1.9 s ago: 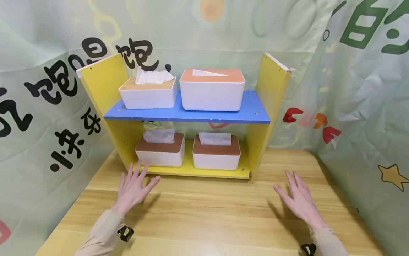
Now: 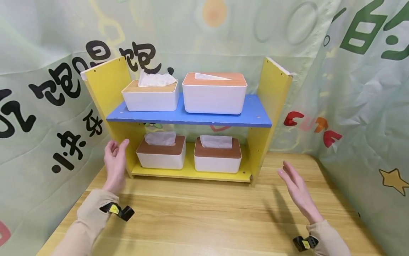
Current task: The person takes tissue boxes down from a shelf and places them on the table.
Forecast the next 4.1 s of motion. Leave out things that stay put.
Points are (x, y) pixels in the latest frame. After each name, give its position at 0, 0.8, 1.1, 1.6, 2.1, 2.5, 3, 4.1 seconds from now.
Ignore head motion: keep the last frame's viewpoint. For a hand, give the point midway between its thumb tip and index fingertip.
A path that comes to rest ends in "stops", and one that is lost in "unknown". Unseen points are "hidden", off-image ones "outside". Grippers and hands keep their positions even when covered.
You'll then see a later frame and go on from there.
left hand: (119, 140) (105, 121) (103, 114) (107, 108) (108, 109) stops
right hand: (287, 166) (276, 150) (274, 145) (280, 134) (276, 128) (271, 117) (264, 104) (243, 91)

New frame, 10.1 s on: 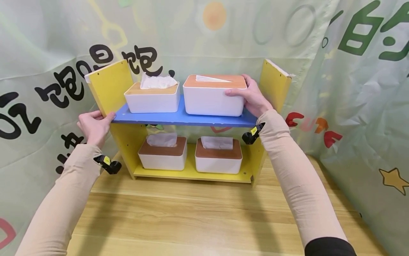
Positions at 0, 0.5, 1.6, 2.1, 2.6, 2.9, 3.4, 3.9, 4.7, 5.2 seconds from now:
large white tissue box with light wooden lid: (215, 95) (214, 93) (218, 91) (220, 92) (226, 97) (234, 104) (246, 121) (258, 136) (279, 160) (283, 168)
right hand: (232, 84) (233, 82) (239, 78) (242, 77) (250, 82) (258, 90) (274, 107) (286, 124) (306, 154) (310, 164)

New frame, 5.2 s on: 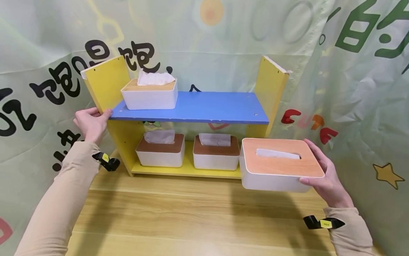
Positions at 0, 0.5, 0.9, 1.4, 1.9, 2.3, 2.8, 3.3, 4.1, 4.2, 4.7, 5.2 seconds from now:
large white tissue box with light wooden lid: (280, 164) (290, 174) (298, 179) (299, 179) (293, 177) (290, 177) (289, 175) (286, 173) (285, 173) (285, 172) (285, 168) (284, 165)
right hand: (307, 160) (318, 170) (322, 174) (323, 175) (316, 172) (314, 171) (311, 171) (310, 171) (312, 164) (312, 164) (309, 160) (305, 156)

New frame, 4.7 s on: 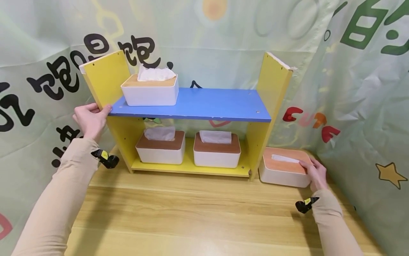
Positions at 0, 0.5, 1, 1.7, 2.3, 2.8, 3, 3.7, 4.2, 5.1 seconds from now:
right hand: (310, 158) (307, 154) (308, 155) (312, 155) (320, 150) (325, 141) (326, 137) (322, 123) (311, 117) (255, 110)

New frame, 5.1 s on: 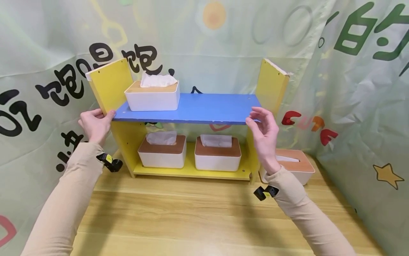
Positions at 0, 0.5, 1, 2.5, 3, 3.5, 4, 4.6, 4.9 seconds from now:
right hand: (253, 113) (231, 106) (215, 97) (178, 90) (174, 90) (166, 91) (172, 86) stops

